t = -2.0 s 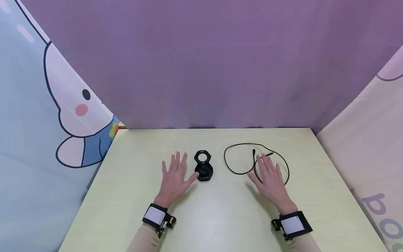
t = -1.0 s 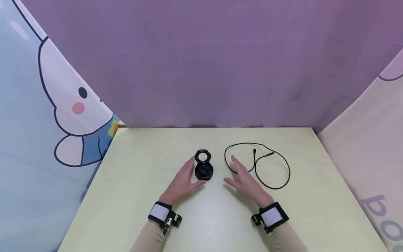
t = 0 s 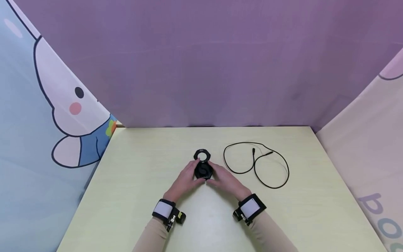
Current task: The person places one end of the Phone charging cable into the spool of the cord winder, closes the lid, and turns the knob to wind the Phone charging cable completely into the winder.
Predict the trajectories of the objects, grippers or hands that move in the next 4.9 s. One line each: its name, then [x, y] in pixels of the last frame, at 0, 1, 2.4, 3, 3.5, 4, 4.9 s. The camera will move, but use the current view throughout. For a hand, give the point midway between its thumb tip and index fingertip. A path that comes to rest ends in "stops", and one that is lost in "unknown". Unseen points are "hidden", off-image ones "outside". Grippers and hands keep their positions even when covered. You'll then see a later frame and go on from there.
black hexagonal cord winder: [203, 168] [213, 173] stops
left hand: [201, 169] [211, 174] stops
right hand: [206, 171] [216, 176] [214, 175] stops

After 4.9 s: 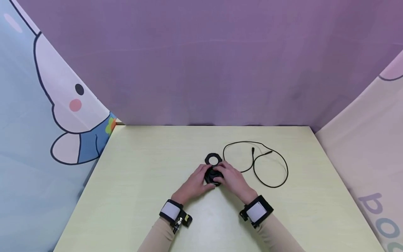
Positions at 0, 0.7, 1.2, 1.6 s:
right hand: [212, 174] [218, 165] [242, 149] [256, 144]

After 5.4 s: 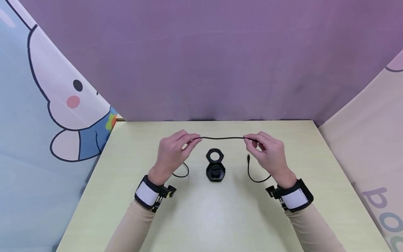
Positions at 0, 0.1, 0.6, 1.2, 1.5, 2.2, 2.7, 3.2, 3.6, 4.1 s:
black phone charging cable: [217, 139] [217, 139] [212, 138] [206, 139] [202, 139] [196, 140] [188, 145] [180, 153] [178, 159] [165, 163]
left hand: [199, 140] [197, 140] [182, 140] [171, 141] [164, 141] [154, 142] [157, 149] [154, 158] [158, 159] [193, 147]
right hand: [245, 140] [246, 141] [256, 142] [266, 142] [272, 141] [286, 143] [280, 143] [257, 144] [237, 147] [222, 153]

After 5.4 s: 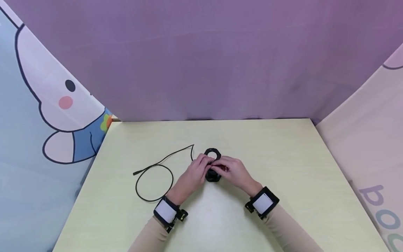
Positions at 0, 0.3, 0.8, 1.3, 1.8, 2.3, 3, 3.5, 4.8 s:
left hand: [210, 164] [209, 167] [210, 170] [211, 172] [212, 174] [212, 174] [212, 174] [213, 174] [210, 171]
right hand: [211, 167] [214, 167] [219, 167] [220, 169] [219, 171] [220, 172] [221, 172] [221, 172] [210, 172]

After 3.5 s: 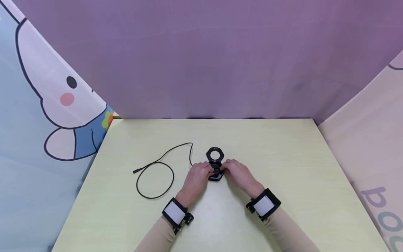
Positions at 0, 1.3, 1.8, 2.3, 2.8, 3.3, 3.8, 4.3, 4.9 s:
left hand: [213, 173] [210, 170] [208, 167] [205, 167] [206, 167] [206, 167] stops
right hand: [221, 171] [210, 171] [211, 173] stops

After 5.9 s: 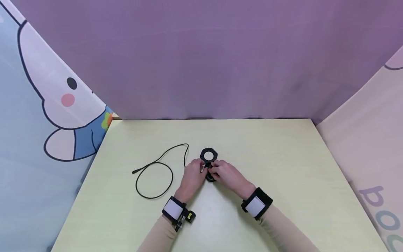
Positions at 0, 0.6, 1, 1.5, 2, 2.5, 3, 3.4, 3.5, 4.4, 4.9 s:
right hand: [209, 175] [210, 174] [210, 174] [209, 174] [209, 156] [208, 150] [207, 149] [206, 147] [206, 147] [209, 147] [208, 144]

